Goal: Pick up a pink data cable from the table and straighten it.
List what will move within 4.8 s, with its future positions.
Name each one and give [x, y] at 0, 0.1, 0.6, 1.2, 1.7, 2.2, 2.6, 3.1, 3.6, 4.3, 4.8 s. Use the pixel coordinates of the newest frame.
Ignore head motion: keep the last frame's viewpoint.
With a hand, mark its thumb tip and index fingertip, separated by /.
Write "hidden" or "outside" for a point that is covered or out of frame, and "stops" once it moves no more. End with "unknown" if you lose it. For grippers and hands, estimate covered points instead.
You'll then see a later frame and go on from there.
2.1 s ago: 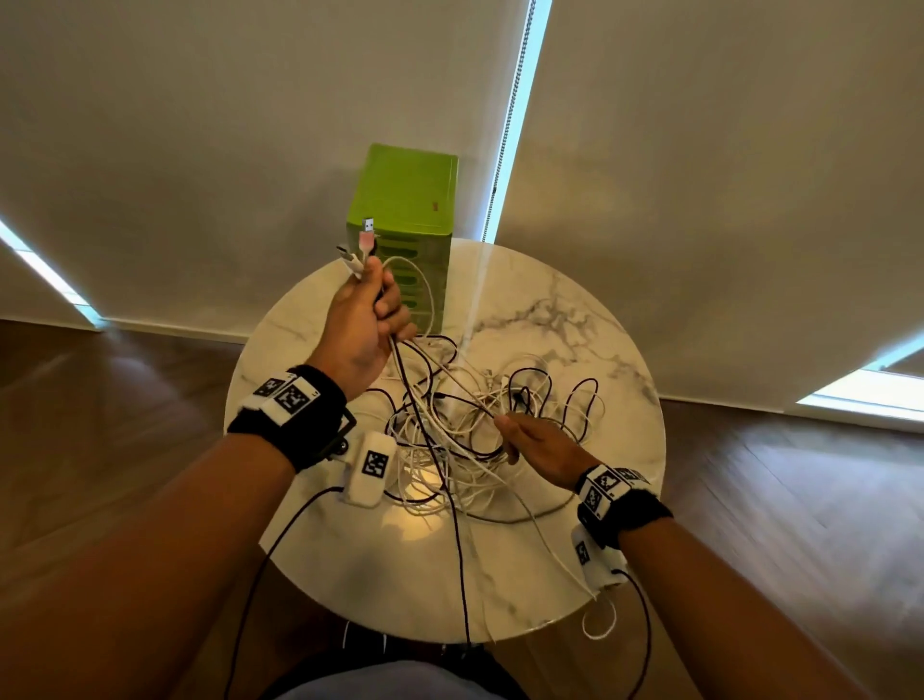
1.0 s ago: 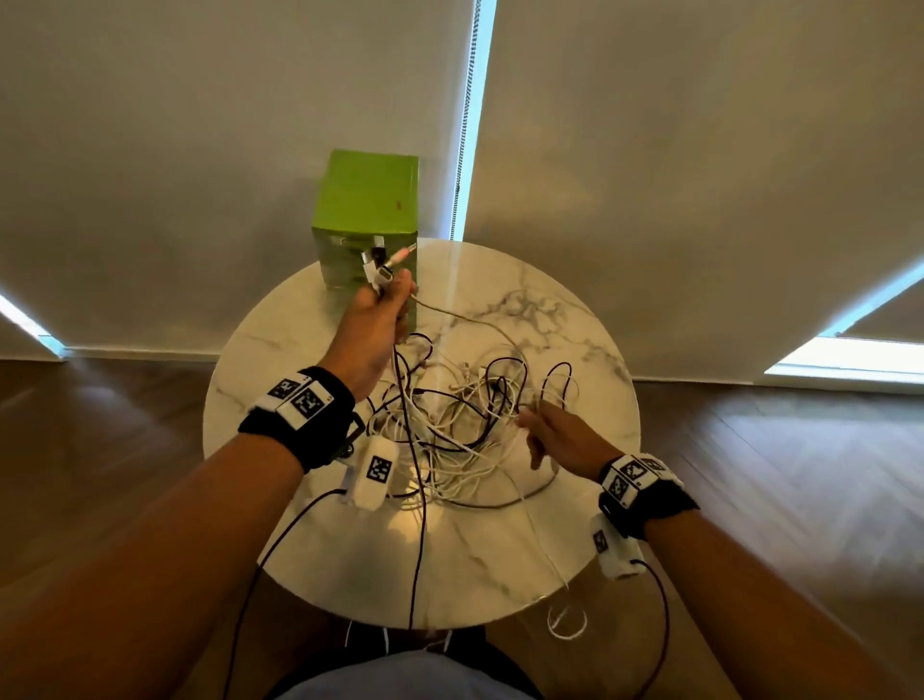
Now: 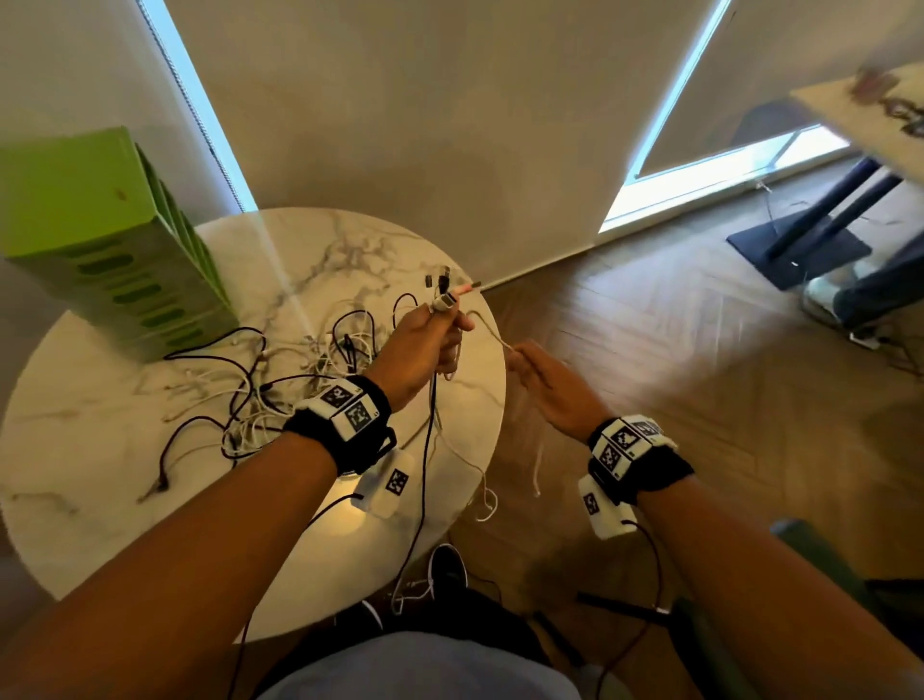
bundle of data cables: [433, 404] [425, 401] [406, 389] [410, 381] [414, 337] [313, 368] [271, 410] [264, 430] [274, 419] [277, 411] [216, 403]
pink data cable: [505, 345] [513, 346] [431, 342] [451, 445] hidden hidden hidden hidden hidden hidden hidden
gray data cable: [364, 456] [364, 456] [364, 456] [364, 456] [364, 456] [364, 456] [364, 456] [364, 456] [290, 298] [266, 357] [273, 363]
left hand: [447, 295]/[466, 328] [428, 284]/[446, 318] [391, 280]/[417, 305] [404, 269]/[420, 307] [372, 269]/[373, 268] [216, 234]/[234, 265] [236, 302]/[229, 327] [235, 338]/[228, 359] [247, 326]/[241, 348] [231, 313]/[242, 344] [93, 311]/[144, 339]
right hand: [515, 356]/[510, 368] [529, 363]/[524, 379] [434, 353]/[435, 356] [395, 394]/[396, 353] [402, 353]/[434, 369] [332, 439]/[340, 401] [313, 377]/[339, 401] [314, 415]/[333, 419] [291, 283]/[290, 307] [276, 366]/[283, 379] [312, 377]/[331, 385]

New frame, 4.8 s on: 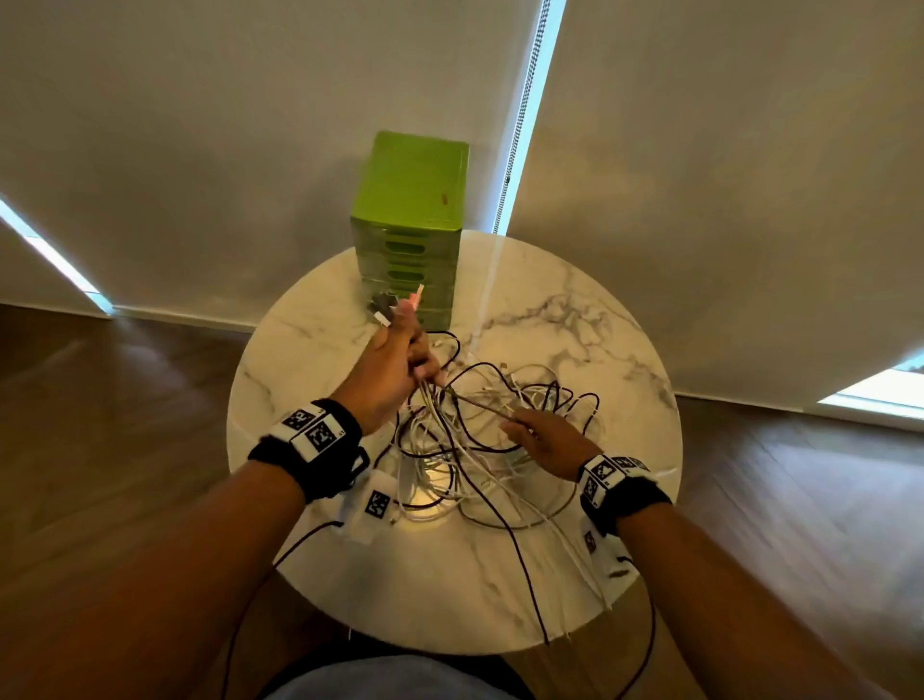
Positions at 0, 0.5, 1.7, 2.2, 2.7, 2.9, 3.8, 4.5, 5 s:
bundle of data cables: [440, 420] [434, 445] [442, 451] [420, 405] [441, 416] [475, 412] [603, 509] [580, 504] [610, 481]
gray data cable: [505, 416] [545, 440] [514, 394] [504, 407] [504, 409] [572, 414] [688, 545] [687, 494] [616, 546]
left hand: [403, 299]/[422, 338] [465, 320]/[484, 347] [486, 324]/[499, 353] [401, 246]/[405, 290] [437, 276]/[445, 302] [481, 277]/[490, 303] [672, 385]/[662, 413] [640, 374]/[618, 414] [679, 391]/[680, 383]
right hand: [502, 423]/[510, 438] [497, 348]/[507, 375] [490, 356]/[502, 382] [518, 438]/[542, 456] [522, 383]/[511, 381] [568, 380]/[552, 368] [679, 614]/[683, 613] [681, 498]/[673, 517] [562, 496]/[556, 473]

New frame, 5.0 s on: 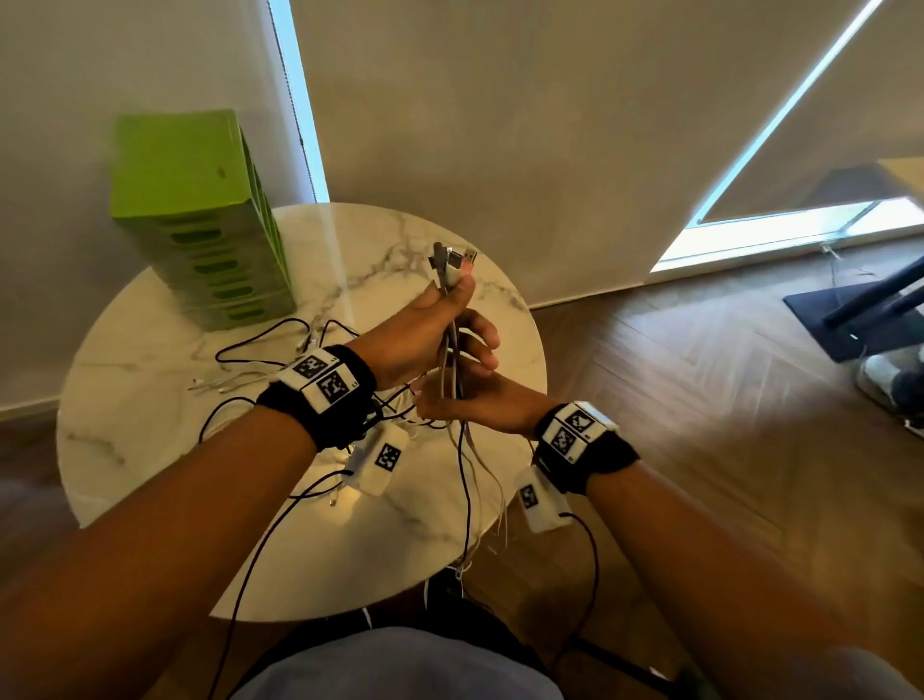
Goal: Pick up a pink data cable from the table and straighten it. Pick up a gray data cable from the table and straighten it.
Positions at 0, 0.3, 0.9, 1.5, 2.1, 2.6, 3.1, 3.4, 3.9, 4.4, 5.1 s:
bundle of data cables: [453, 378] [424, 356] [319, 411] [324, 384] [344, 373] [366, 360] [346, 373] [303, 376] [316, 388] [270, 384] [289, 406]
white data cable: hidden hidden [395, 375] [395, 375] [401, 355] [382, 354] [362, 356] [374, 358] [340, 355] [338, 362] [343, 369]
left hand: [472, 277]/[481, 273] [373, 235]/[357, 256] [253, 264]/[273, 274] [281, 276]/[282, 299] [319, 289]/[332, 295] [344, 270]/[341, 272] [273, 272]/[288, 257] [197, 240]/[205, 233] [275, 271]/[325, 288] [144, 235]/[186, 261] [270, 266]/[294, 279]
right hand: [420, 409]/[415, 393] [472, 409]/[503, 427] [368, 507]/[367, 466] [395, 331]/[404, 341] [401, 313]/[405, 314] [352, 294]/[353, 306] [354, 353]/[377, 387] [392, 366]/[414, 391] [301, 320]/[310, 352] [353, 369]/[381, 401] [282, 307]/[304, 348]

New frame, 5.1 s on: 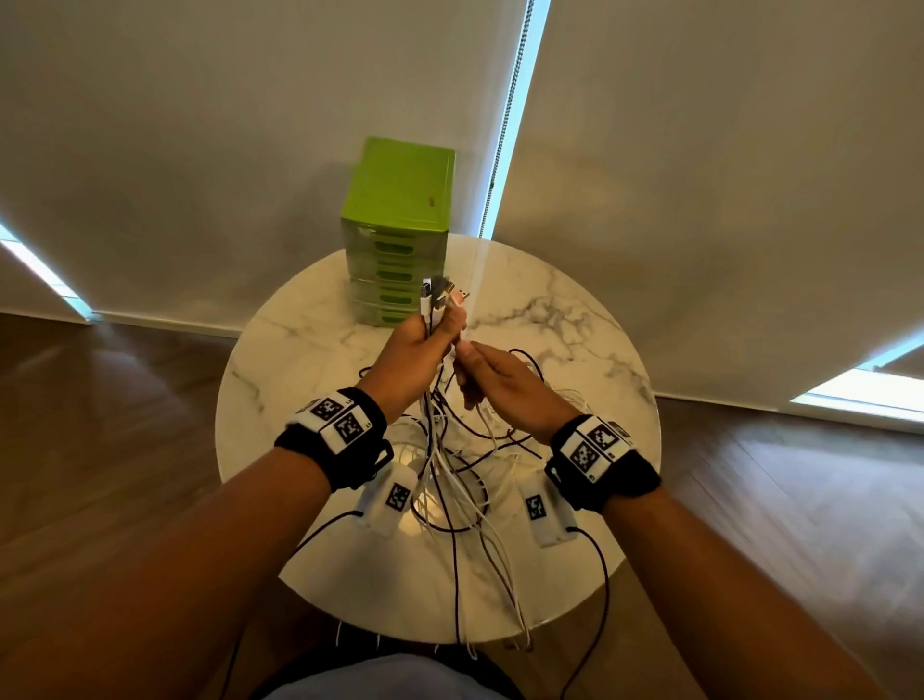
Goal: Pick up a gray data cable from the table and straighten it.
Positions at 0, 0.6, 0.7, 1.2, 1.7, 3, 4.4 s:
bundle of data cables: [432, 430] [416, 425] [432, 428] [545, 468] [582, 538] [584, 527] [565, 483]
white data cable: [484, 411] [533, 326] [538, 311] [642, 469] [695, 513] [621, 514] hidden
left hand: [464, 303]/[476, 318] [421, 268]/[427, 282] [452, 285]/[453, 282] [613, 347]/[615, 357] [670, 443]/[674, 442] [655, 417]/[668, 433] [637, 382]/[608, 407]
right hand: [459, 341]/[462, 382] [530, 347]/[516, 372] [532, 322]/[514, 349] [653, 480]/[634, 478] [668, 501]/[649, 519] [634, 564]/[650, 513] [517, 529]/[546, 550]

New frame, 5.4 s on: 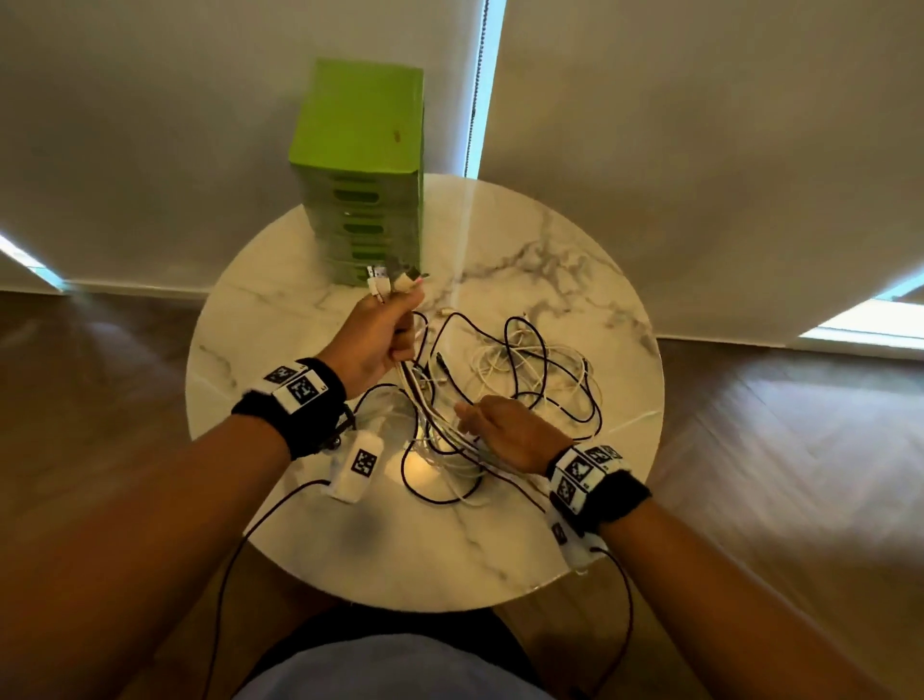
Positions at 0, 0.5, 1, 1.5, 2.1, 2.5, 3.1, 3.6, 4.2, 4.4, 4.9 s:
bundle of data cables: [427, 410] [396, 423] [405, 416] [425, 416] [447, 405] [434, 412] [372, 385] [422, 400] [378, 370] [390, 398] [464, 420]
black data cable: [508, 354] [508, 354] [499, 381] [515, 390] [515, 395] [493, 404] [519, 355] [478, 408] [532, 405] [544, 367] [549, 392]
left hand: [419, 294]/[416, 292] [385, 318]/[369, 340] [374, 312]/[393, 329] [397, 301]/[415, 318] [410, 298]/[444, 291] [399, 276]/[414, 331] [320, 215]/[312, 233] [428, 255]/[458, 288] [325, 173]/[359, 206] [387, 227]/[406, 234] [504, 291]/[517, 305]
right hand: [460, 405]/[470, 439] [442, 346]/[433, 325] [464, 309]/[465, 309] [496, 332]/[501, 343] [445, 350]/[442, 369] [446, 380]/[466, 414] [538, 349]/[547, 384] [455, 306]/[443, 324] [543, 412]/[558, 447] [546, 363]/[561, 391] [552, 363]/[533, 375]

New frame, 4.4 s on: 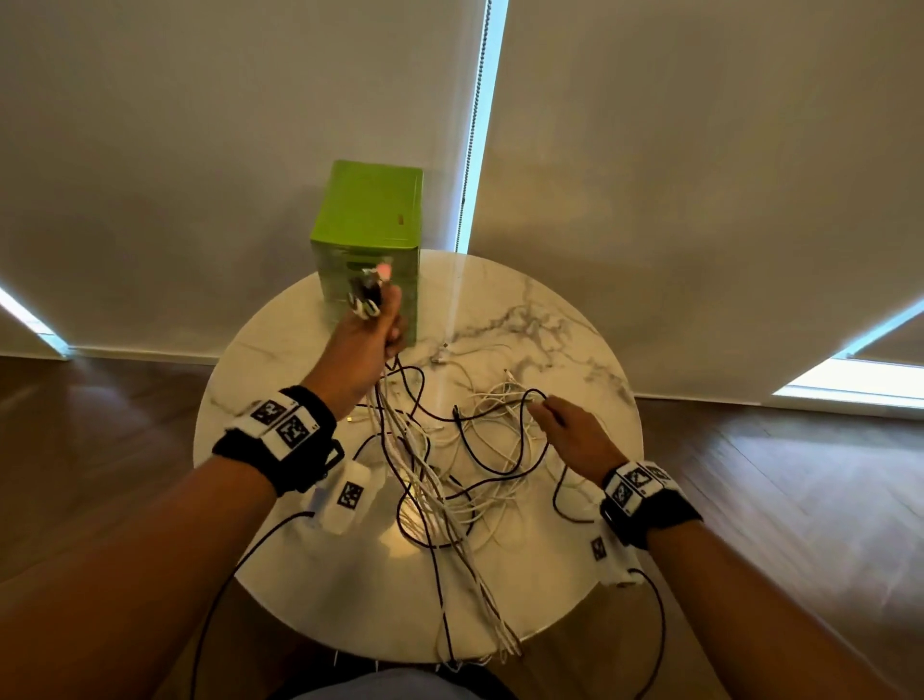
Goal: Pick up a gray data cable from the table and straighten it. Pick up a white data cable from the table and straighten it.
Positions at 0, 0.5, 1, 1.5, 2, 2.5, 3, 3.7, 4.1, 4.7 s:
bundle of data cables: [394, 430] [459, 449] [565, 495] [606, 539] [609, 505] [612, 504] [656, 491] [756, 512] [842, 534] [725, 513]
black data cable: [525, 400] [527, 416] [653, 517] [633, 532] [683, 547] [644, 586] hidden hidden hidden hidden
left hand: [395, 288]/[410, 293] [490, 338]/[501, 350] [639, 393]/[633, 409] [714, 457]/[698, 471] [672, 382]/[676, 401] [682, 419]/[675, 434] [720, 430]/[696, 348] [718, 543]/[750, 457] [762, 539]/[728, 519] [739, 452]/[747, 455]
right hand: [530, 405]/[545, 431] [533, 399]/[517, 411] [693, 551]/[698, 527] [656, 504]/[650, 495] [692, 596]/[688, 605] [609, 469]/[600, 452] [651, 457]/[648, 485] [754, 487]/[743, 500] outside [698, 493]/[693, 482]

